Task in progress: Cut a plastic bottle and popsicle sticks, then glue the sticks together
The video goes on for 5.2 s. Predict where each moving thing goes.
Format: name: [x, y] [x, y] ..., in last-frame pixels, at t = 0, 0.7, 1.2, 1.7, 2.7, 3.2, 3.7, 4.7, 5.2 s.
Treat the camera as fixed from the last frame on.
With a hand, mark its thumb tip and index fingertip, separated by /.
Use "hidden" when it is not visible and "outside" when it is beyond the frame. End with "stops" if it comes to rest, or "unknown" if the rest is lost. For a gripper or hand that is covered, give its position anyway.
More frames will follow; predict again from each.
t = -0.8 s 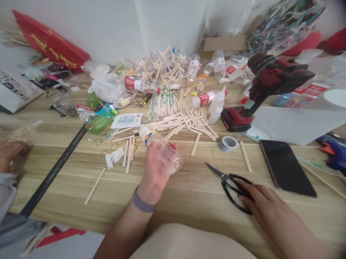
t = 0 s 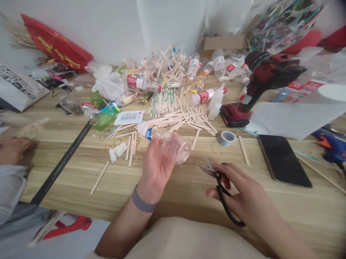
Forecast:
clear plastic bottle with blue and white label: [165, 142] [171, 146] [171, 147] [175, 148] [176, 149] [166, 143] [138, 138] stops
black scissors: [219, 178] [220, 167] [223, 165] [227, 161] [233, 165] [234, 165] [235, 166] stops
left hand: [158, 137]/[164, 133] [160, 139]/[173, 136] [164, 139]/[175, 136] [164, 140]/[180, 137] [163, 139]/[178, 139] [156, 133]/[167, 135] [155, 147]/[141, 138] [154, 148]/[143, 137] [154, 149]/[144, 137]
right hand: [207, 188]/[209, 168] [209, 170]/[217, 158] [214, 167]/[220, 156] [223, 165]/[223, 156] [236, 169]/[230, 159] [232, 168]/[228, 158] [235, 166]/[231, 159] [158, 208]/[154, 204] [189, 166]/[182, 162]

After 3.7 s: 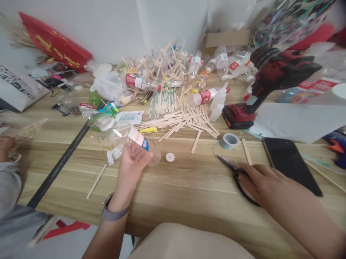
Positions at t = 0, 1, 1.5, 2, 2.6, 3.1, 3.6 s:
clear plastic bottle with blue and white label: [135, 141] [134, 139] [136, 138] [125, 141] [126, 139] [139, 138] [135, 135]
left hand: [152, 151]/[139, 142] [152, 152]/[141, 140] [152, 152]/[142, 140] [150, 151]/[135, 139] [150, 149]/[134, 136] [154, 153]/[143, 139] [145, 155]/[129, 143]
right hand: [238, 172]/[233, 164] [155, 216]/[151, 211] [189, 171]/[182, 166] [193, 175]/[186, 171] [172, 155]/[166, 151] [191, 163]/[186, 155] [251, 188]/[245, 175]

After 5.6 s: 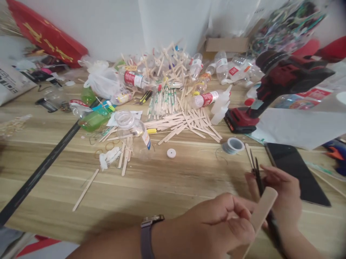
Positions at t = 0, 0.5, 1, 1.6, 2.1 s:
wooden popsicle stick: [259, 216] [198, 180] [195, 177] stops
left hand: [255, 222]/[247, 227] [192, 180]/[195, 185] [192, 204]/[193, 193] [197, 207]/[193, 192] [196, 207]/[193, 194]

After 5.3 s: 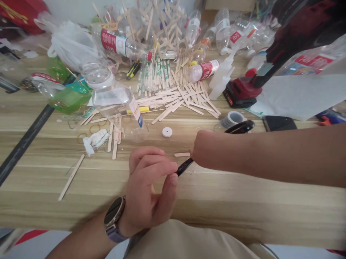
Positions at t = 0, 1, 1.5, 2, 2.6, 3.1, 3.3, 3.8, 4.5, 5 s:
black scissors: [190, 161] [216, 169] [229, 159] [221, 177] [234, 157] [220, 175] [222, 176] [222, 178] [225, 180] [228, 181]
wooden popsicle stick: [187, 155] [194, 156] [198, 156] [179, 147] [174, 142] [192, 159] [194, 160] [195, 160] [202, 163] [201, 165]
left hand: [168, 173]/[179, 171] [187, 160]/[186, 157] [192, 162]/[190, 166] [173, 157]/[174, 164] [180, 152]/[179, 158] [194, 172]/[194, 181] [195, 173]/[195, 181] [194, 176]/[194, 177] [194, 186]/[200, 178] [192, 188]/[202, 177]
right hand: [190, 152]/[194, 149] [232, 161]/[221, 163] [218, 161]/[224, 176] [214, 177]/[221, 189] [219, 162]/[211, 165] [218, 178]/[216, 181] [221, 181]/[215, 179] [222, 182]/[215, 180] [229, 183]/[218, 189] [218, 179]/[217, 201]

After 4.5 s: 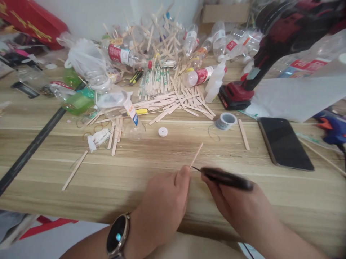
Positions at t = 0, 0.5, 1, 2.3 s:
black scissors: [211, 173] [214, 176] [212, 181] [208, 177]
right hand: [212, 176]/[205, 183] [204, 173]/[204, 195] [213, 176]/[202, 181] [196, 172]/[199, 199]

